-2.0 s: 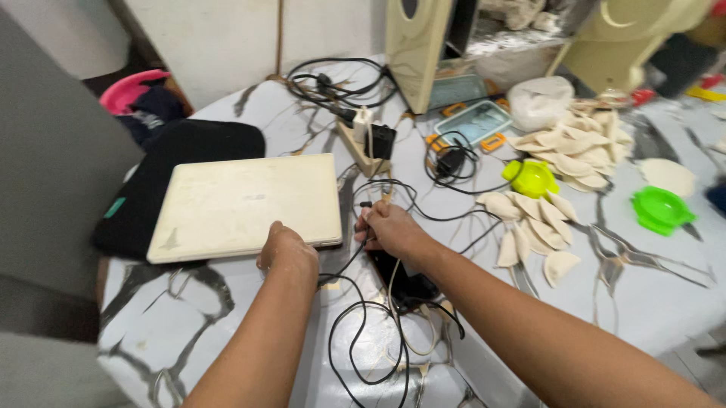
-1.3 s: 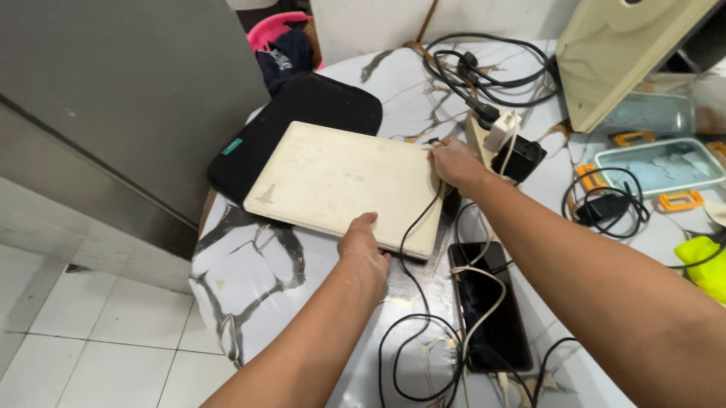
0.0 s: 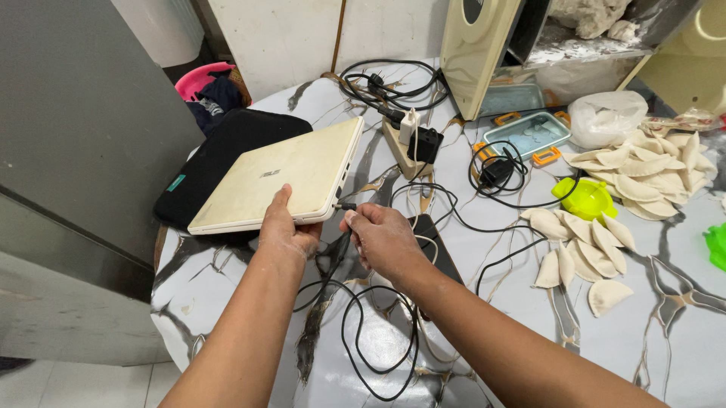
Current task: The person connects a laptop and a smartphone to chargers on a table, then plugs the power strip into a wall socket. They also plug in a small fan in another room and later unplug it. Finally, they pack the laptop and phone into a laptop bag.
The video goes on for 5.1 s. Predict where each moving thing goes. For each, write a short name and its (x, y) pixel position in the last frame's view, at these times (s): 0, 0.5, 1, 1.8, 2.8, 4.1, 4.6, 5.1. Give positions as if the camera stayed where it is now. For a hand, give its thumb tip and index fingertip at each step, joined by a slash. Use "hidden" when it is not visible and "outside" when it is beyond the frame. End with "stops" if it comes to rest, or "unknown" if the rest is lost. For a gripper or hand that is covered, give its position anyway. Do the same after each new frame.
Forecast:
cream ASUS laptop: (278, 178) (283, 185) (280, 198) (280, 219) hidden hidden hidden hidden
thin black laptop charger cable: (346, 289) (352, 303) (355, 316) (355, 316) hidden hidden hidden hidden
left hand: (284, 186)/(294, 193) (294, 197)/(301, 199) (295, 213)/(301, 217) (285, 251)/(295, 257) outside unknown
right hand: (349, 214)/(345, 232) (344, 226)/(347, 247) (349, 261)/(358, 273) (426, 231)/(427, 216) outside unknown

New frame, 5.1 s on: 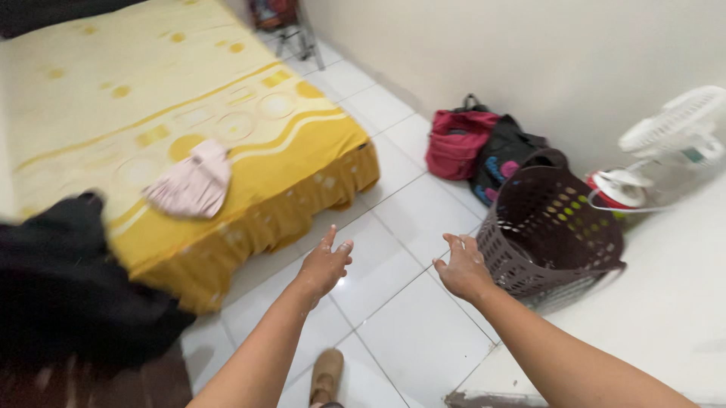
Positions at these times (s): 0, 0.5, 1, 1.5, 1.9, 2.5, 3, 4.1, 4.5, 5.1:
white fan power cord with plug: (618, 209) (618, 209) (618, 209) (618, 209) (612, 212) outside outside (697, 156) (721, 106) outside
left hand: (350, 244)/(330, 227) (422, 157)/(415, 151) (558, 121)/(552, 116) (640, 98)/(640, 99) (635, 87)/(634, 94) (658, 83)/(655, 95) outside (621, 120)/(620, 144) outside outside
right hand: (436, 262)/(450, 235) (484, 230)/(511, 218) (611, 201)/(644, 203) (665, 158)/(676, 171) (695, 153)/(684, 161) outside outside outside outside/(717, 53) outside

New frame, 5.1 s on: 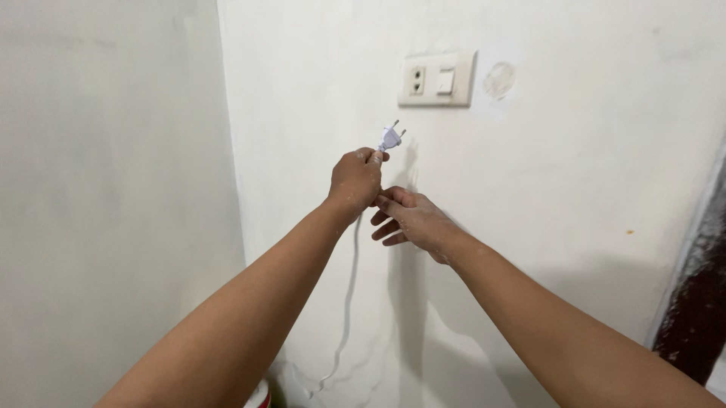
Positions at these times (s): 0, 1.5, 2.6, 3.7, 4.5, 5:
white fan power cord with plug: (358, 221) (359, 125) (388, 100) (355, 213) stops
left hand: (375, 156)/(384, 164) (347, 130)/(345, 139) (369, 109)/(365, 112) (310, 280)/(305, 268) (202, 362)/(203, 357) (213, 357)/(222, 349)
right hand: (379, 194)/(370, 206) (408, 183)/(408, 181) (423, 177)/(420, 174) (338, 319)/(344, 308) (323, 286)/(341, 266) (316, 317)/(314, 308)

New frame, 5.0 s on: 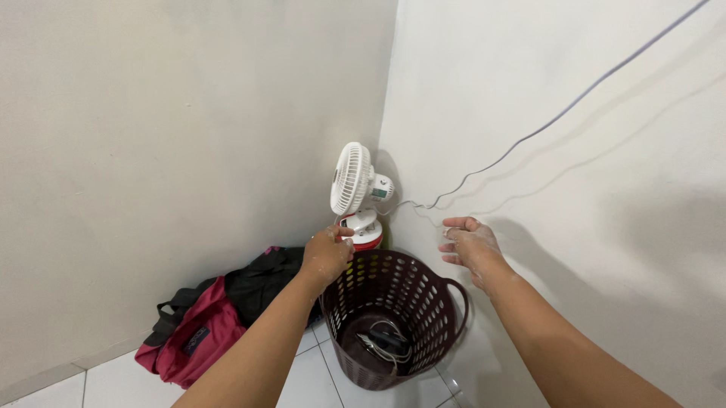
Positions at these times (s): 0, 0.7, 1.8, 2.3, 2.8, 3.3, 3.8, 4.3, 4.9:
left hand: (350, 240)/(353, 236) outside/(715, 376) outside outside outside outside outside outside outside
right hand: (448, 233)/(444, 225) (708, 387)/(678, 390) outside outside outside outside outside outside outside

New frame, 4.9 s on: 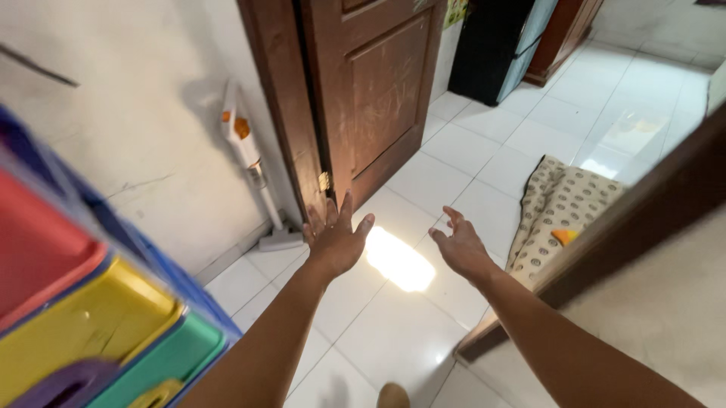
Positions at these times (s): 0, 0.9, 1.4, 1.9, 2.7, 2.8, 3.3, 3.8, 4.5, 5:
left hand: (373, 214)/(348, 187) (548, 53)/(546, 43) (719, 66)/outside outside unknown
right hand: (432, 227)/(448, 206) (581, 85)/(613, 82) outside outside outside outside unknown

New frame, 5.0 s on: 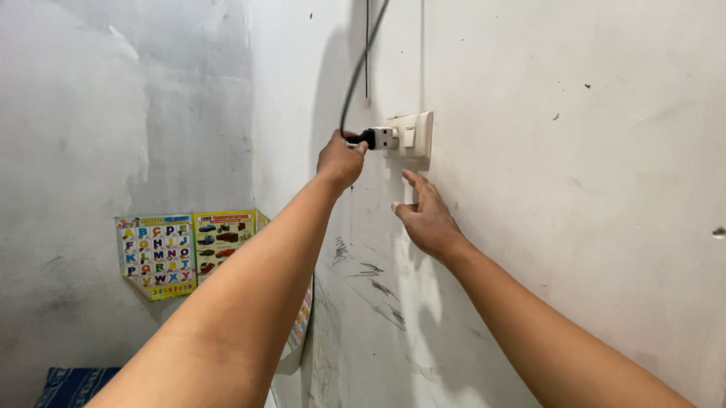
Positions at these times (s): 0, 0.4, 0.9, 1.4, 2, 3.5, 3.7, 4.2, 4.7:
left hand: (365, 145)/(354, 140) (351, 188)/(336, 176) (343, 332)/(322, 300) outside unknown
right hand: (394, 204)/(406, 171) (388, 220)/(388, 199) (383, 348)/(390, 309) outside unknown

